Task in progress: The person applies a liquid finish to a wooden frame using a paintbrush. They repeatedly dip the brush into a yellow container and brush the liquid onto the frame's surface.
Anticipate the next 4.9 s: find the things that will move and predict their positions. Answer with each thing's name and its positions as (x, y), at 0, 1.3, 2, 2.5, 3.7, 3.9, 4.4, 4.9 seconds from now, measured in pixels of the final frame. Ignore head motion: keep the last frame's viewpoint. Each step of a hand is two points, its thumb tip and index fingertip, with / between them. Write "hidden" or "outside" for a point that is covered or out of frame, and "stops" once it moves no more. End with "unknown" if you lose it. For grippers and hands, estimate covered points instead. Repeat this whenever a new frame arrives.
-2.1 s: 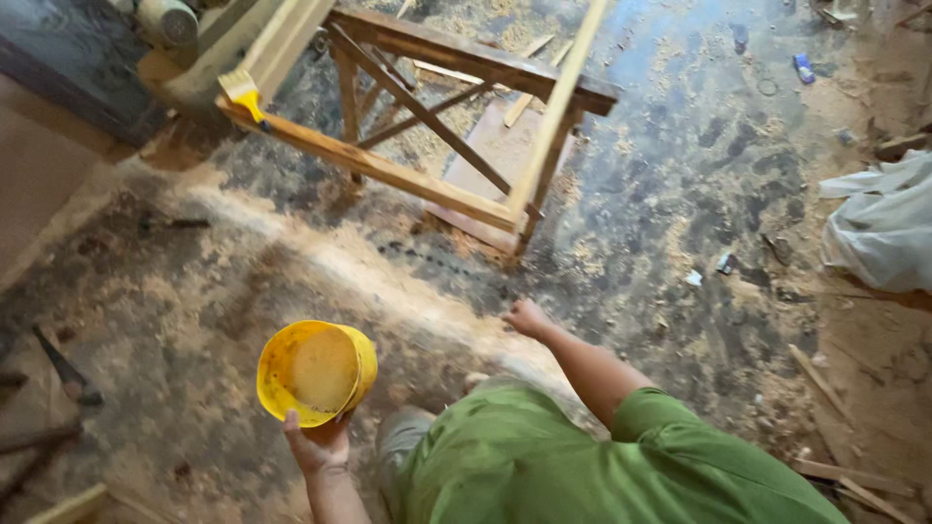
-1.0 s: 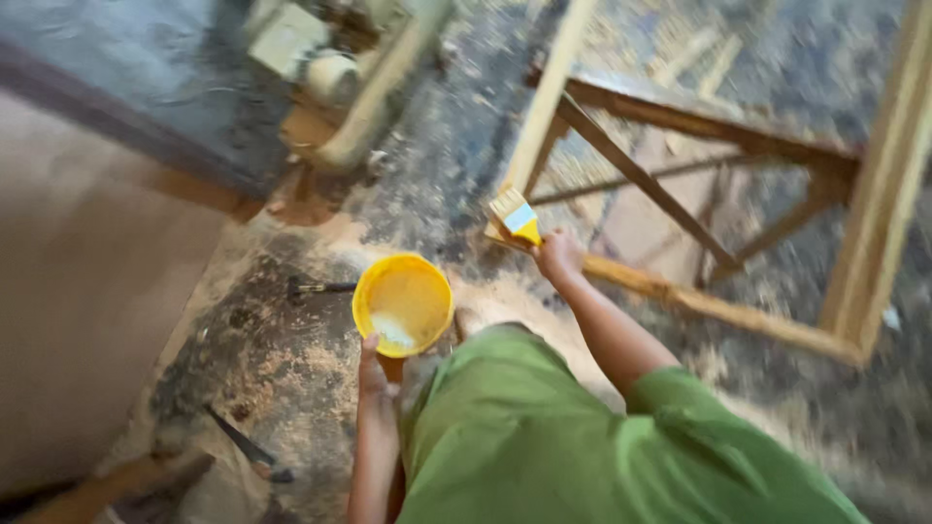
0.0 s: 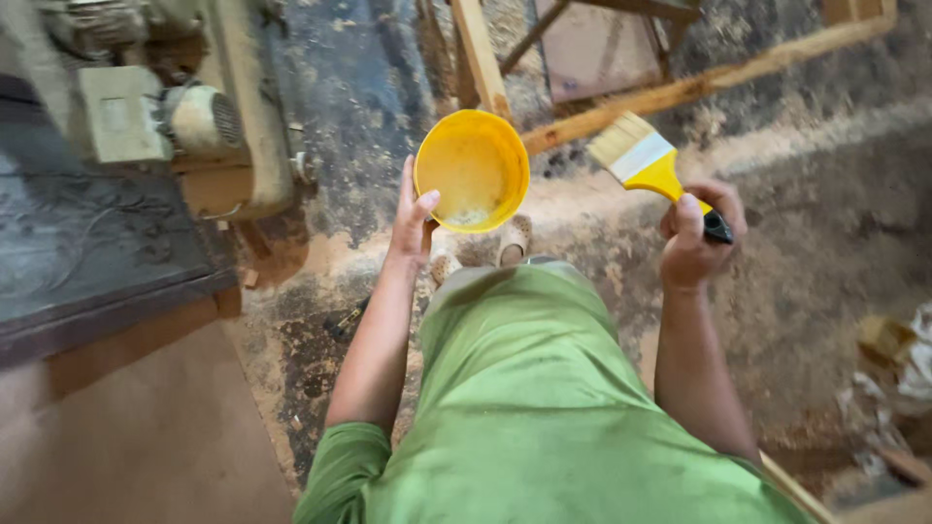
yellow plastic container: (470, 172) (664, 109) (704, 44) (714, 78) (635, 120) (665, 91) (718, 3) outside
yellow-handled paintbrush: (655, 175) (781, 71) (851, 36) (873, 16) (821, 48) outside outside outside
left hand: (436, 200)/(413, 161) (656, 119)/(597, 93) (697, 54)/(639, 38) (714, 96)/(681, 82) (640, 146)/(597, 127) (666, 115)/(623, 94) (726, 18)/(677, 13) outside
right hand: (685, 197)/(686, 192) (786, 76)/(782, 75) (868, 44)/(863, 46) (838, 35)/(830, 55) (831, 42)/(837, 51) outside outside outside

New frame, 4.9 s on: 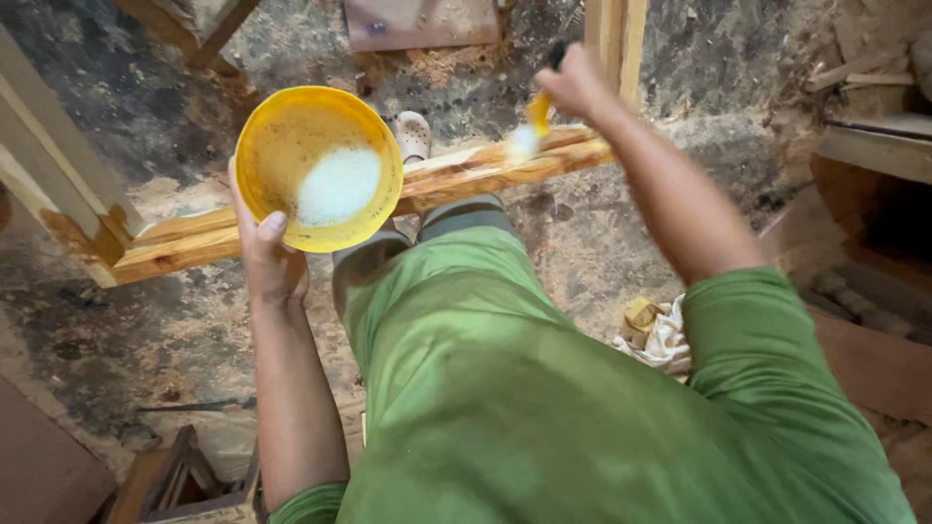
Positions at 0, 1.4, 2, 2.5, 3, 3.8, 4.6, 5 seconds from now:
yellow plastic container: (319, 169) (220, 175) (264, 158) (326, 151) (326, 171) (112, 198) (1, 222) outside
yellow-handled paintbrush: (539, 111) (547, 115) (528, 131) (507, 136) (564, 106) (490, 117) (440, 158) (292, 190)
left hand: (282, 220)/(250, 145) (182, 234)/(180, 178) (222, 208)/(204, 143) (286, 195)/(260, 121) (284, 226)/(263, 160) (57, 257)/(30, 192) outside outside
right hand: (540, 71)/(547, 80) (555, 76)/(556, 82) (536, 94)/(534, 95) (509, 98)/(514, 111) (535, 67)/(545, 60) (477, 75)/(486, 88) (444, 101)/(467, 110) (302, 148)/(313, 158)

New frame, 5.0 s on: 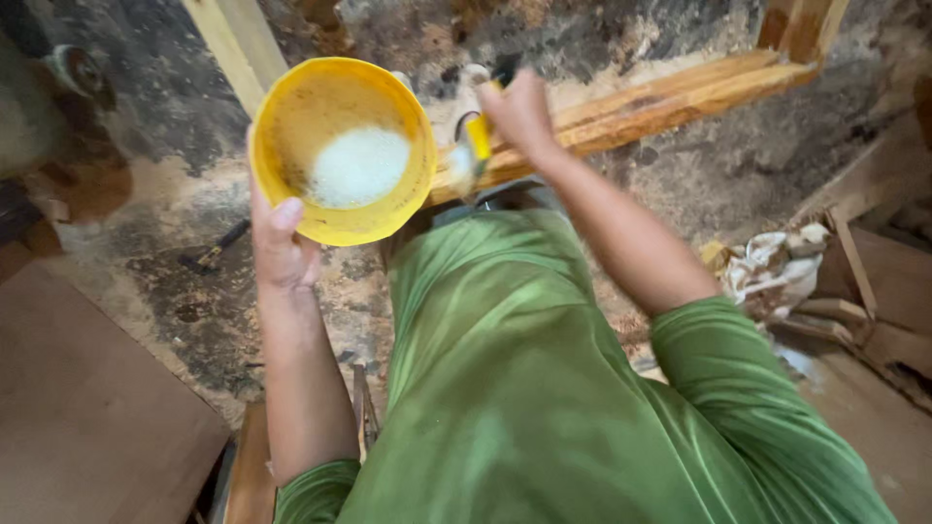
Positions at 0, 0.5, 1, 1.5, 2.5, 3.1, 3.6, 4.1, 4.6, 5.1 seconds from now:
yellow plastic container: (342, 151) (409, 121) (580, 73) (654, 75) (598, 64) (319, 308) (224, 370) (310, 320) (333, 313) (336, 315)
yellow-handled paintbrush: (478, 135) (633, 53) (794, 22) (824, 5) (822, 64) (412, 229) (341, 262) (390, 317) (373, 322) (400, 323)
left hand: (303, 209)/(278, 119) (370, 167)/(351, 97) (563, 113)/(532, 55) (647, 113)/(570, 39) (560, 122)/(537, 77) (305, 375)/(283, 326) (217, 429)/(191, 386) (290, 361)/(247, 321) (329, 341)/(273, 308) (332, 337)/(275, 306)
right hand: (493, 90)/(500, 101) (652, 29)/(657, 38) (784, 12)/(797, 3) outside (842, 65)/(842, 76) (407, 215)/(424, 210) (369, 268)/(371, 262) (419, 327)/(423, 320) (392, 326)/(391, 314) (427, 327)/(430, 315)

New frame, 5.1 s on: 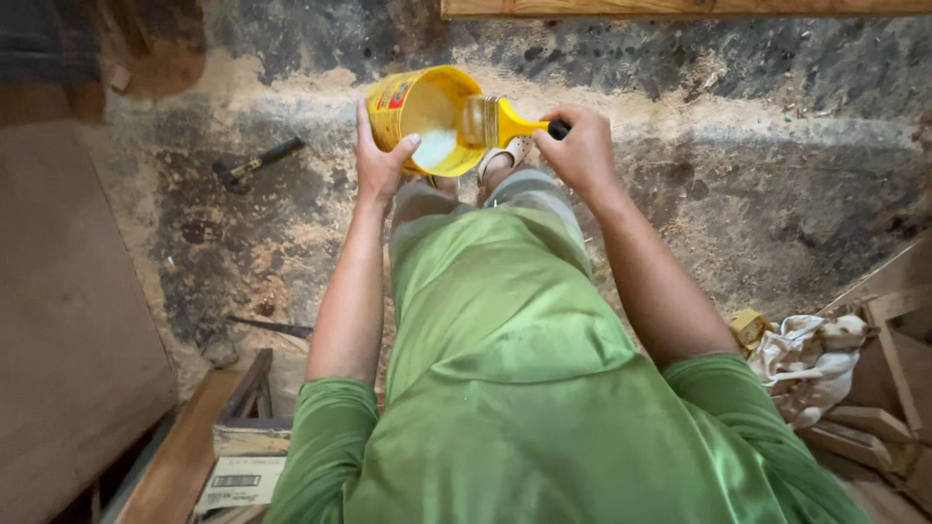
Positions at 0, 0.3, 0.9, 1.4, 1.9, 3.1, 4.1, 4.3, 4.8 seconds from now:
yellow plastic container: (427, 121) (431, 117) (476, 124) (386, 188) (339, 194) (437, 161) (624, 135) (612, 128) (592, 93)
yellow-handled paintbrush: (508, 124) (514, 105) (711, 78) (439, 79) (584, 88) (666, 62) (669, 140) (672, 136) (744, 57)
left hand: (418, 138)/(363, 93) (413, 137)/(372, 92) (448, 151)/(440, 118) (364, 214)/(364, 189) (317, 229)/(318, 198) (416, 189)/(416, 162) (616, 157)/(573, 108) (604, 147)/(557, 109) (573, 112)/(535, 85)
right hand: (540, 131)/(545, 121) (552, 124)/(556, 116) (702, 106)/(711, 98) (445, 117)/(455, 100) (559, 108)/(574, 99) (660, 98)/(670, 83) (688, 152)/(685, 151) (694, 154)/(688, 156) (748, 99)/(747, 84)

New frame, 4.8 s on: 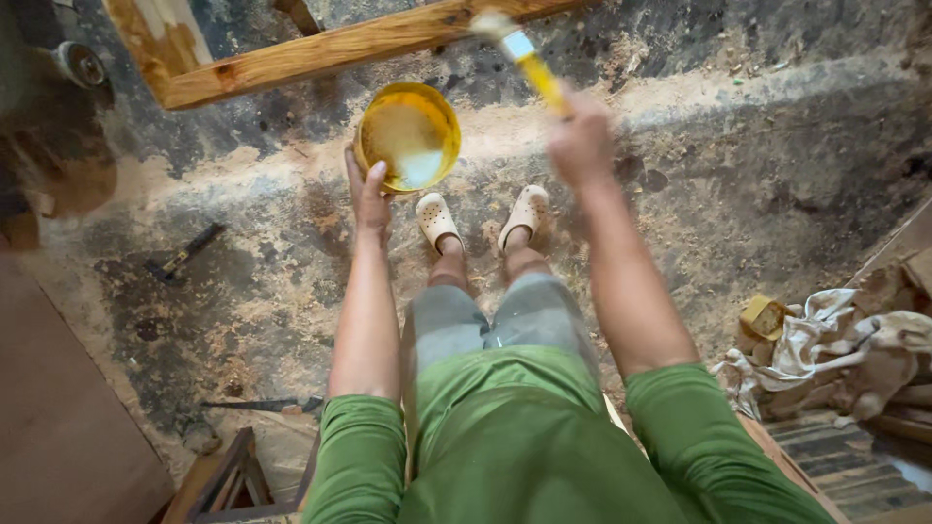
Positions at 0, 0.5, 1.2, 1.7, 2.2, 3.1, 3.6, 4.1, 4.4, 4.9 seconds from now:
yellow plastic container: (408, 137) (418, 207) (493, 208) (488, 203) (429, 274) (261, 328) (146, 338) outside outside outside
yellow-handled paintbrush: (533, 67) (573, 56) (707, 33) (766, 4) (461, 100) (270, 137) (322, 166) (149, 98) outside outside
left hand: (380, 165)/(349, 141) (395, 235)/(400, 207) (472, 236)/(465, 205) (466, 235)/(460, 206) (417, 311)/(408, 276) (248, 374)/(238, 344) (132, 386)/(128, 350) outside outside outside
right hand: (555, 113)/(552, 95) (566, 109)/(560, 112) (684, 73)/(703, 57) (736, 49)/(742, 38) (469, 140)/(471, 121) (277, 171)/(277, 161) (331, 187)/(335, 168) (159, 147)/(168, 125) (46, 15)/outside outside

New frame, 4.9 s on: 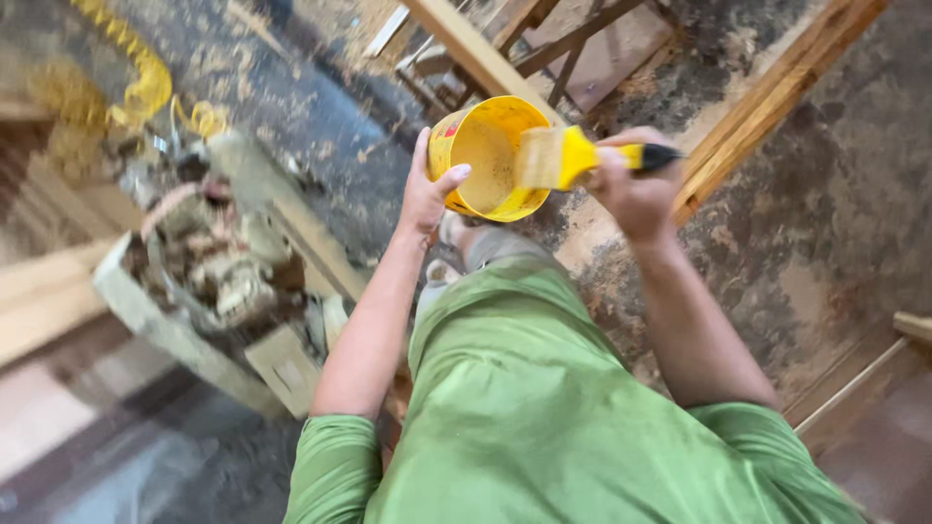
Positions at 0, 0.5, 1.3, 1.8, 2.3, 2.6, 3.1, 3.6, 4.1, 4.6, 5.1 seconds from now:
yellow plastic container: (491, 159) (489, 34) outside outside outside outside outside outside outside outside outside
yellow-handled paintbrush: (578, 157) (544, 23) (586, 131) (589, 112) (659, 134) (661, 145) (634, 145) (626, 156) (611, 142) (619, 132) (661, 166)
left hand: (465, 171)/(430, 129) (467, 31)/outside outside outside outside outside outside outside outside outside outside
right hand: (606, 146)/(603, 148) (558, 5)/(564, 15) (601, 114)/(608, 133) (595, 89)/(600, 110) (653, 139)/(666, 135) (652, 137)/(660, 147) (642, 123)/(648, 140) (624, 146)/(632, 155) (621, 130)/(622, 145) (621, 128)/(621, 137) (676, 142)/(688, 150)

